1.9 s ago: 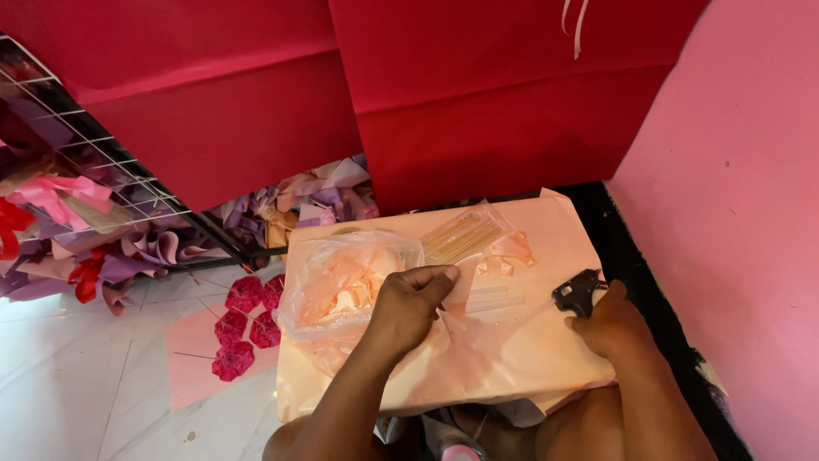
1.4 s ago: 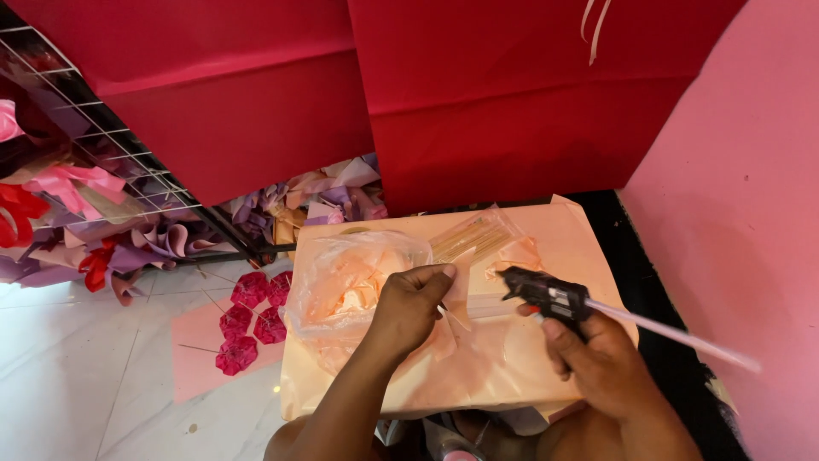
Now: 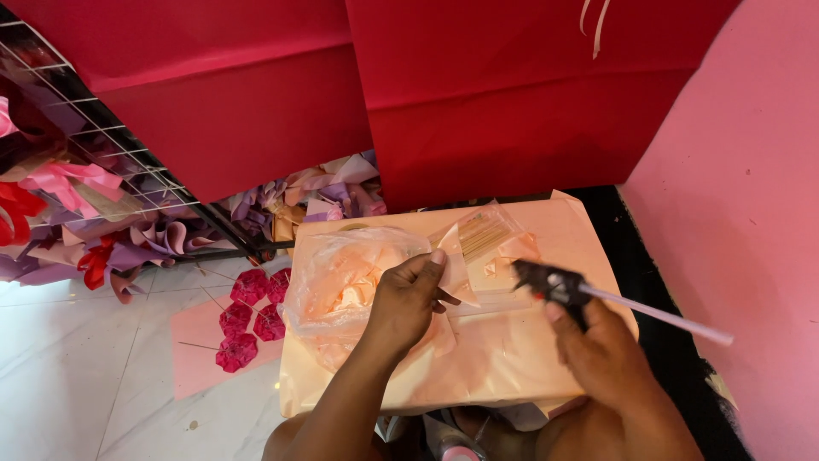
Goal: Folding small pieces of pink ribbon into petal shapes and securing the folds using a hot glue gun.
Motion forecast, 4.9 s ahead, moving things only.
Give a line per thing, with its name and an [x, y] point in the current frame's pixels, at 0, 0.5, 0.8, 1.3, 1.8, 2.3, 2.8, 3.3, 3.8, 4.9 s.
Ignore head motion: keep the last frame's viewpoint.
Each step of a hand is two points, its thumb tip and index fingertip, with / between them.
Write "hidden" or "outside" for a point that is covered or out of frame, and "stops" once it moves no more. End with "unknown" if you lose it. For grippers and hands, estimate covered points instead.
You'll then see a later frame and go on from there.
black hot glue gun: [554, 286] [572, 301] [581, 285] stops
peach-pink ribbon piece: [456, 269] [475, 301] [510, 335] [501, 342] [507, 345] [501, 334] [507, 333] [507, 330] [516, 312] [492, 284]
left hand: [443, 254]/[453, 273] [469, 278]/[477, 289] [509, 313]/[513, 334] [507, 303]/[471, 333] [516, 316]/[516, 326] [519, 325]/[514, 335] [515, 323]/[513, 335] [510, 313]/[481, 337] [492, 298]/[498, 276] [488, 283]/[492, 301]
right hand: [551, 307]/[543, 308] [564, 317]/[595, 290] [536, 309]/[528, 308] [521, 322]/[515, 315] [551, 302]/[509, 315] [522, 321]/[517, 322] [541, 305]/[522, 314] [532, 312]/[518, 302] [547, 304]/[545, 306] [521, 318]/[520, 294]

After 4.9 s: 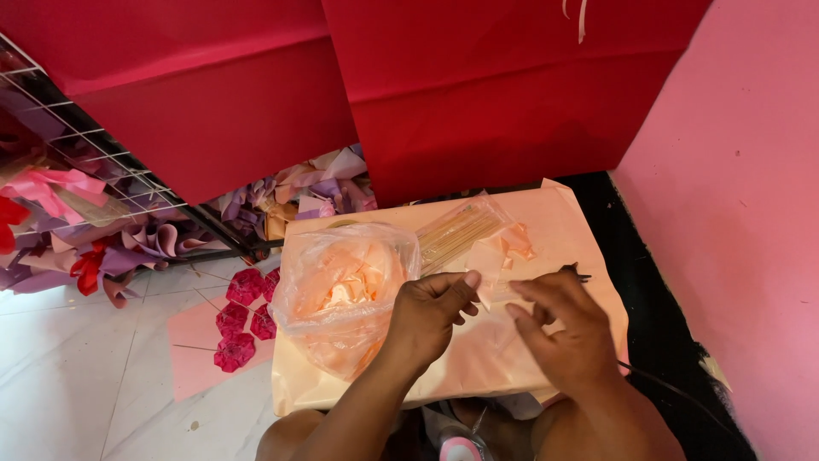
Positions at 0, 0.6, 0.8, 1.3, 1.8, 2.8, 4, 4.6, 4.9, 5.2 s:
peach-pink ribbon piece: [484, 275] [510, 274] [512, 279] [520, 285] [523, 285] [493, 254] [504, 244] stops
left hand: [477, 276]/[482, 293] [500, 293]/[509, 303] [513, 319]/[514, 299] [507, 309]/[509, 312] [514, 311]/[514, 322] [467, 276]/[485, 262] [369, 239]/[378, 265] [380, 234]/[384, 222] [349, 240]/[366, 256] [422, 250]/[414, 293]
right hand: [512, 310]/[510, 285] [513, 302]/[523, 300] [513, 303]/[530, 303] [517, 306]/[524, 317] [525, 303]/[518, 313] [564, 268]/[545, 274] [544, 220]/[528, 232] [515, 215]/[492, 235] [550, 192]/[538, 226] [529, 210]/[519, 219]

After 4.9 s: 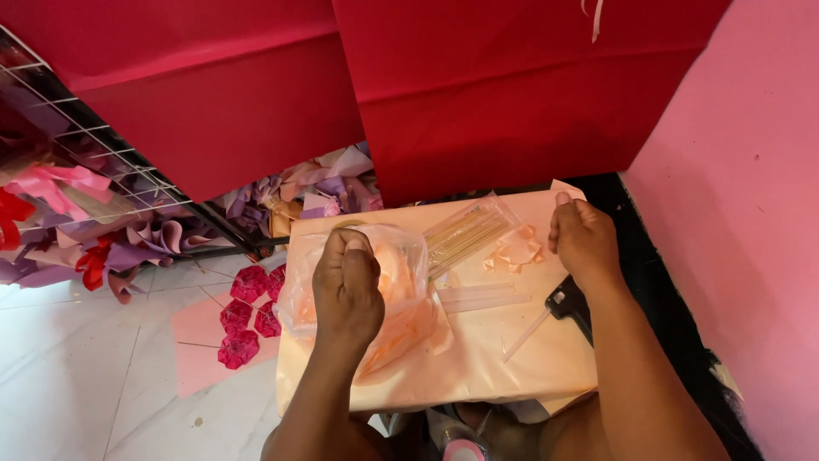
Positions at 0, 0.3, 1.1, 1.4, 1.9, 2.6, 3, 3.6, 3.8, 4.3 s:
black hot glue gun: [567, 302] [567, 302] [567, 302] [567, 302] [567, 302] [567, 302] [579, 295] [621, 239] [621, 236] [543, 243]
peach-pink ribbon piece: hidden hidden hidden hidden hidden hidden hidden [370, 276] [368, 264] [485, 301]
left hand: [358, 245]/[375, 261] [433, 256]/[423, 299] [537, 213]/[538, 216] [548, 194]/[548, 197] [530, 325]/[508, 315] [385, 283]/[357, 259] [359, 296]/[343, 287] [360, 276]/[358, 278] [360, 261]/[363, 261] [478, 294]/[478, 287]
right hand: [563, 196]/[549, 230] [540, 213]/[530, 223] [585, 214]/[571, 226] [529, 239]/[526, 236] [575, 213]/[562, 205] [606, 267]/[638, 255] [577, 322]/[614, 298] [599, 265]/[594, 287] [601, 256]/[589, 275] [497, 294]/[511, 283]

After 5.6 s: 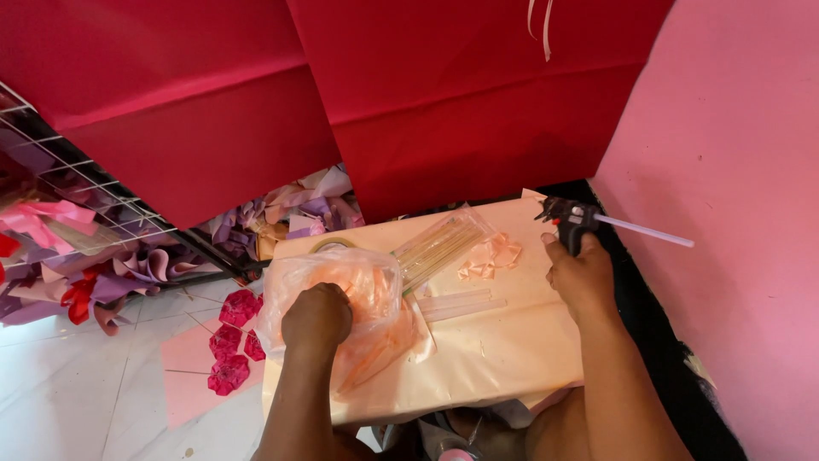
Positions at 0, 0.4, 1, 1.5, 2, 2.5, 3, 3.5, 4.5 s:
black hot glue gun: [571, 218] [575, 218] [536, 227] [564, 222] [506, 237] [508, 245] [500, 259] [481, 269] [559, 256]
peach-pink ribbon piece: hidden [401, 272] [491, 281] stops
peach-pink ribbon piece: hidden hidden hidden [355, 273] [427, 286] [470, 298] [418, 274] [423, 279] [414, 265]
left hand: [346, 309]/[338, 307] [385, 273]/[394, 275] [352, 298]/[340, 305] [350, 280]/[349, 283] [423, 279]/[419, 282] [461, 321]/[444, 314] [405, 263]/[407, 269] [410, 262]/[413, 270] [400, 256]/[408, 272]
right hand: [547, 233]/[556, 248] [543, 242]/[548, 246] [515, 247]/[527, 256] [542, 241]/[544, 244] [502, 259]/[489, 255] [485, 296]/[495, 283] [499, 291]/[486, 250] [488, 295]/[475, 290] [555, 277]/[569, 247]

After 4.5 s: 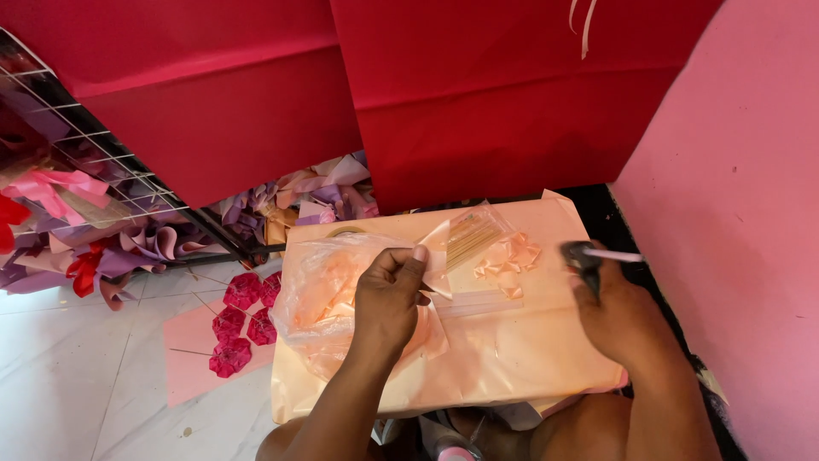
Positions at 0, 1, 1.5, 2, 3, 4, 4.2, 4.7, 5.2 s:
peach-pink ribbon piece: [435, 260] [504, 312] [500, 324] [491, 332] [490, 328] [489, 330] [494, 315] [510, 307] [513, 307]
left hand: [422, 249]/[427, 266] [491, 300]/[500, 305] [495, 306]/[496, 320] [488, 303]/[494, 323] [503, 318]/[501, 332] [502, 317]/[500, 331] [502, 316]/[501, 327] [407, 259]/[419, 296] [432, 279]/[446, 248]
right hand: [577, 281]/[592, 251] [523, 287]/[520, 290] [512, 297]/[510, 302] [506, 317]/[498, 315] [509, 310]/[507, 318] [508, 309]/[499, 316] [513, 304]/[511, 311] [542, 294]/[533, 289] [550, 299]/[541, 297]

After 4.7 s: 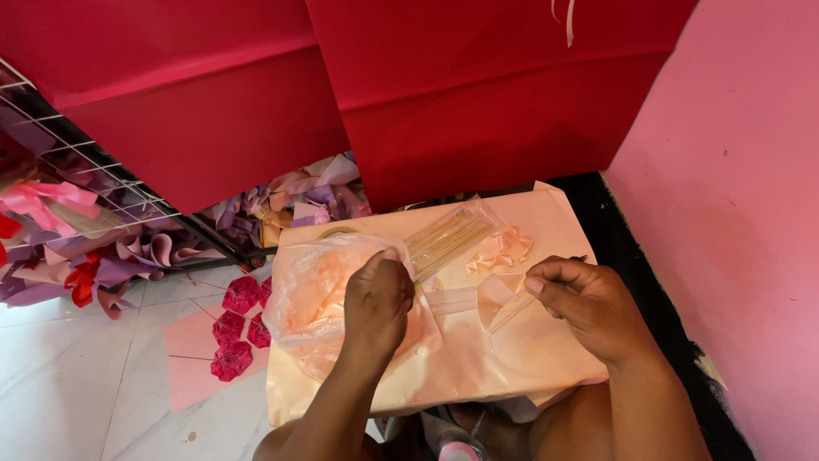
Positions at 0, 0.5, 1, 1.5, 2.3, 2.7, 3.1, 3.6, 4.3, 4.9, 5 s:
peach-pink ribbon piece: [503, 301] [506, 301] [474, 279] [465, 260] [476, 271] [481, 274] [495, 285] [496, 276] [477, 263] [481, 265] [487, 270]
left hand: [397, 257]/[409, 294] [422, 277]/[435, 244] [471, 281]/[475, 309] [465, 271]/[477, 297] [484, 289]/[478, 311] [486, 293]/[470, 320] [492, 301]/[492, 312] [489, 296]/[489, 310] [471, 286]/[470, 298] [474, 283]/[478, 298] [480, 289]/[479, 311]
right hand: [534, 287]/[525, 282] [542, 292]/[534, 290] [544, 263]/[535, 243] [488, 298]/[483, 288] [535, 262]/[524, 267] [505, 293]/[496, 294] [499, 295]/[528, 312] [504, 286]/[508, 304] [564, 256]/[549, 271] [577, 260]/[504, 276] [561, 264]/[491, 267]

